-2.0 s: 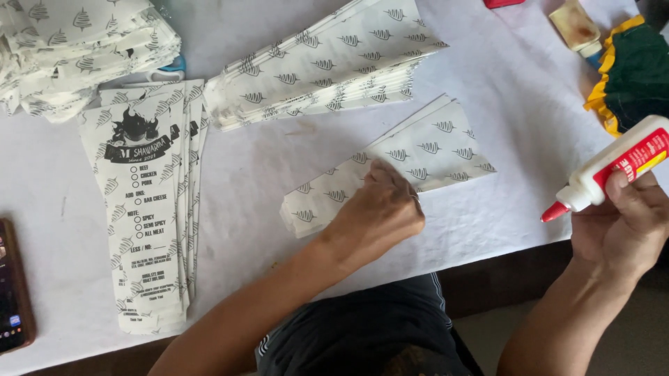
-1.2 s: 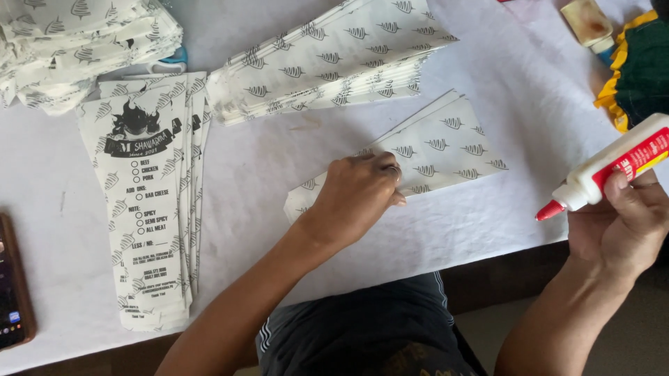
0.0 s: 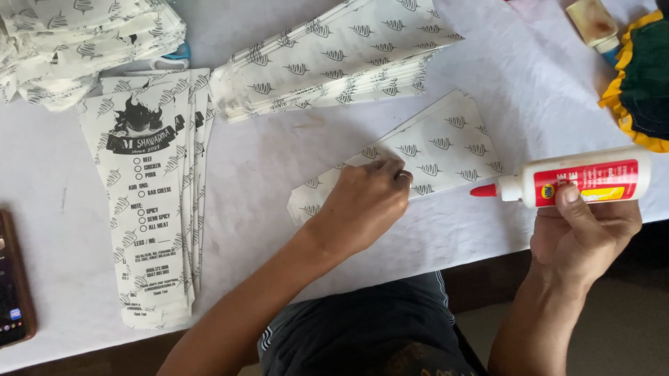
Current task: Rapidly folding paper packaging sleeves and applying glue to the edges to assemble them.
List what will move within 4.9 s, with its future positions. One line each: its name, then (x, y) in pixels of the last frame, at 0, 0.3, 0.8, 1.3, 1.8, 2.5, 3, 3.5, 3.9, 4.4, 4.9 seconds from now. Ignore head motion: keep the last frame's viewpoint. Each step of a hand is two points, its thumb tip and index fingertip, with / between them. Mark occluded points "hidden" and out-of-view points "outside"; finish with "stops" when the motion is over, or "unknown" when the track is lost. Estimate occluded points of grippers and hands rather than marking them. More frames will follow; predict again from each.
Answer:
white glue bottle with red nozzle: (573, 180) (589, 183) (593, 185) (563, 187) (489, 183) (595, 169) (454, 190) (364, 206) (596, 170) (604, 178) (604, 178)
left hand: (379, 185)/(388, 197) (372, 185)/(382, 203) (391, 178)/(382, 196) (389, 183)/(387, 193) (386, 166)/(387, 171) (388, 166)/(391, 168) (393, 159)/(384, 169) (392, 148)/(393, 149) (389, 212)/(397, 209) (394, 199)/(379, 167) (395, 199)/(364, 151)
right hand: (564, 184)/(575, 179) (579, 188)/(599, 174) (582, 191)/(601, 174) (560, 195)/(583, 179) (476, 191)/(506, 189) (586, 166)/(617, 169) (455, 199)/(480, 180) (371, 218)/(395, 195) (612, 154)/(616, 161) (404, 244)/(426, 177) (477, 198)/(518, 152)

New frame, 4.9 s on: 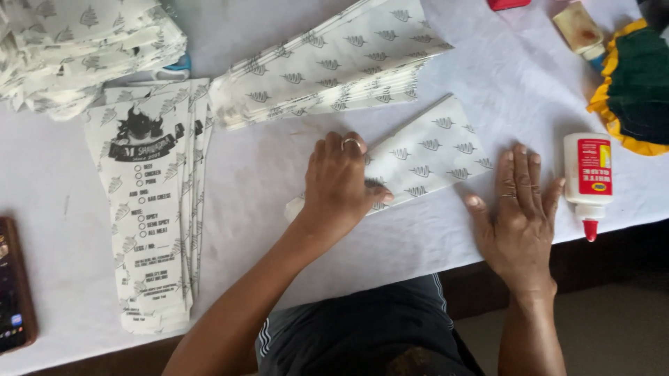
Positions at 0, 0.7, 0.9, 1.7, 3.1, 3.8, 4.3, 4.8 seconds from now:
white glue bottle with red nozzle: (590, 175) (590, 175) (597, 176) (611, 183) (532, 166) (367, 212) (587, 172) (583, 180)
printed paper sleeve: (399, 167) (111, 141) (125, 221) (145, 231) stops
left hand: (390, 202)/(360, 156) (88, 182)/(94, 178) (127, 227)/(132, 236) (334, 212)/(344, 199) (335, 190)/(333, 197) (336, 180)/(335, 179) (327, 219)/(341, 216) (337, 215)/(345, 220)
right hand: (469, 199)/(508, 154) (513, 191)/(544, 164) (587, 170)/(597, 192) (635, 178)/(629, 159) (525, 172)/(562, 167) (359, 231)/(389, 204) (602, 165)/(635, 177) (462, 187)/(460, 181)

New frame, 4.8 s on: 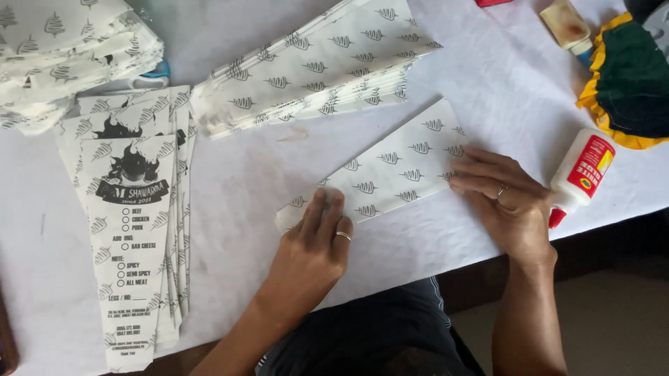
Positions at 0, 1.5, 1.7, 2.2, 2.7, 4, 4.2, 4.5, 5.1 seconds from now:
printed paper sleeve: (382, 175) (374, 181) (387, 174) (171, 130) (365, 109) (133, 217) stops
left hand: (330, 219)/(338, 224) (357, 209)/(326, 178) (354, 205)/(330, 193) (164, 219)/(141, 191) (313, 204)/(310, 214) (337, 215)/(322, 191) (354, 210)/(341, 179) (355, 203)/(342, 172) (366, 169)/(370, 158)
right hand: (456, 185)/(454, 180) (390, 169)/(405, 103) (428, 122)/(463, 73) (339, 101)/(327, 64) (321, 209)/(333, 214) (401, 194)/(396, 166) (518, 159)/(542, 138) (567, 158)/(601, 166) (612, 155)/(610, 136)

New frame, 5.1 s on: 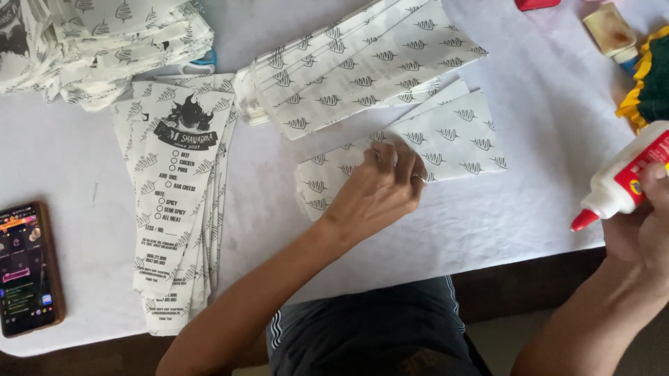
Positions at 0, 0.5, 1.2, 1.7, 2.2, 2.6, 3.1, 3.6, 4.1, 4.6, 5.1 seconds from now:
white glue bottle with red nozzle: (629, 174) (646, 183) (648, 188) (612, 181) (534, 181) (622, 179) (527, 181) (403, 203) (580, 179) (614, 187) (614, 187)
printed paper sleeve: (408, 155) (410, 160) (410, 158) (413, 160) (413, 164) (416, 167) (416, 168) (419, 163) (411, 167) (418, 170) (411, 168)
left hand: (395, 164)/(400, 153) (407, 159)/(420, 152) (405, 168)/(415, 154) (373, 184)/(392, 190) (411, 169)/(390, 171) (410, 165)/(391, 170) (411, 155)/(380, 169) (411, 147)/(395, 161) (395, 200)/(413, 185) (397, 205)/(393, 207) (396, 214)/(361, 169)
right hand: (651, 166)/(651, 147) outside/(660, 150) outside/(653, 165) (607, 187)/(629, 170) (520, 187)/(561, 184) (621, 177)/(643, 182) (524, 190)/(554, 192) (409, 213)/(435, 196) (613, 178)/(616, 207) (400, 249)/(405, 194) (489, 214)/(524, 165)

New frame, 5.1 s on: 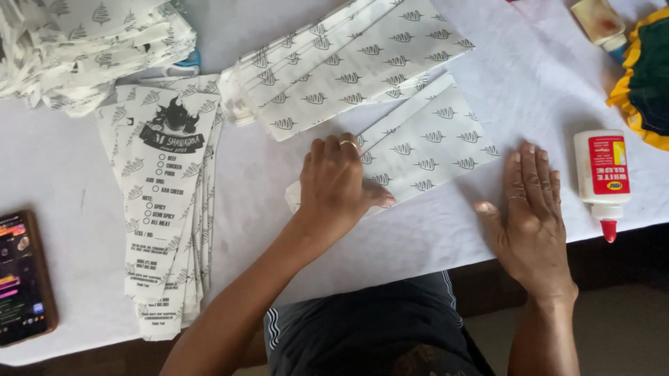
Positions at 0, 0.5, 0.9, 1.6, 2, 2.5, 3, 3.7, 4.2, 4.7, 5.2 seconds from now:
white glue bottle with red nozzle: (603, 174) (603, 174) (605, 171) (612, 173) (617, 175) (606, 170) (607, 169) (611, 175) (594, 181) (540, 185) (586, 177)
printed paper sleeve: (402, 162) (277, 144) (101, 199) (141, 213) stops
printed paper sleeve: (402, 117) (402, 117) (402, 117) (390, 148) (392, 151) (391, 150) (392, 151) (400, 171) stops
left hand: (389, 209)/(353, 164) (216, 174)/(223, 176) (96, 219)/(118, 242) (345, 191)/(347, 173) (342, 192)/(356, 179) (391, 173)/(390, 166) (379, 164)/(398, 161) (392, 203)/(391, 204) (391, 184)/(389, 194) (394, 168)/(398, 170) (395, 167)/(396, 171)
right hand: (480, 205)/(515, 155) (485, 201)/(516, 154) (619, 170)/(604, 180) (603, 167)/(622, 175) (629, 166)/(628, 176) (615, 169)/(616, 156) (614, 168)/(620, 153) (621, 175)/(631, 157) (588, 186)/(623, 162) (520, 191)/(558, 186) (573, 185)/(615, 182)

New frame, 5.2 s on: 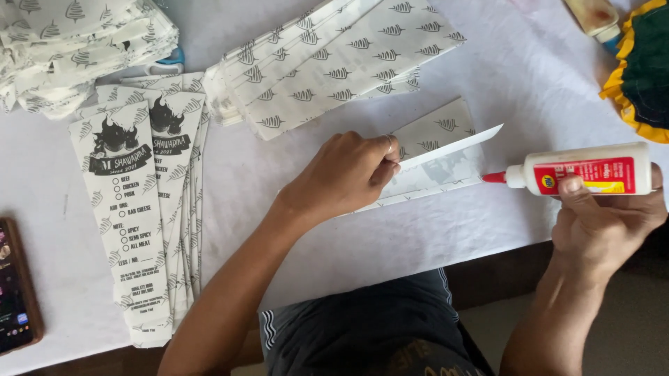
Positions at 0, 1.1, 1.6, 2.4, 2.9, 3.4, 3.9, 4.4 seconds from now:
white glue bottle with red nozzle: (580, 172) (362, 203) (589, 159) (580, 170) (580, 170) (580, 170) (587, 165) (607, 178)
printed paper sleeve: (397, 167) (400, 162) (392, 169) (388, 168) (371, 178) (69, 194) (128, 203) (128, 203)
printed paper sleeve: (359, 66) (359, 66) (359, 66) (359, 66) (356, 65) (380, 185) (380, 184) (386, 181)
left hand: (387, 165)/(389, 169) (393, 157)/(387, 157) (382, 224)/(394, 212) (363, 207)/(328, 158) (323, 229)/(315, 200) (54, 235)/(75, 224) (335, 229)/(325, 203) (336, 213)/(347, 201)
right hand: (568, 180)/(609, 177) (365, 218)/(392, 192) (588, 166)/(623, 144) (476, 161)/(493, 128) (398, 74)/(372, 58) (417, 204)/(400, 182) (563, 161)/(608, 148) (620, 168)/(638, 138)

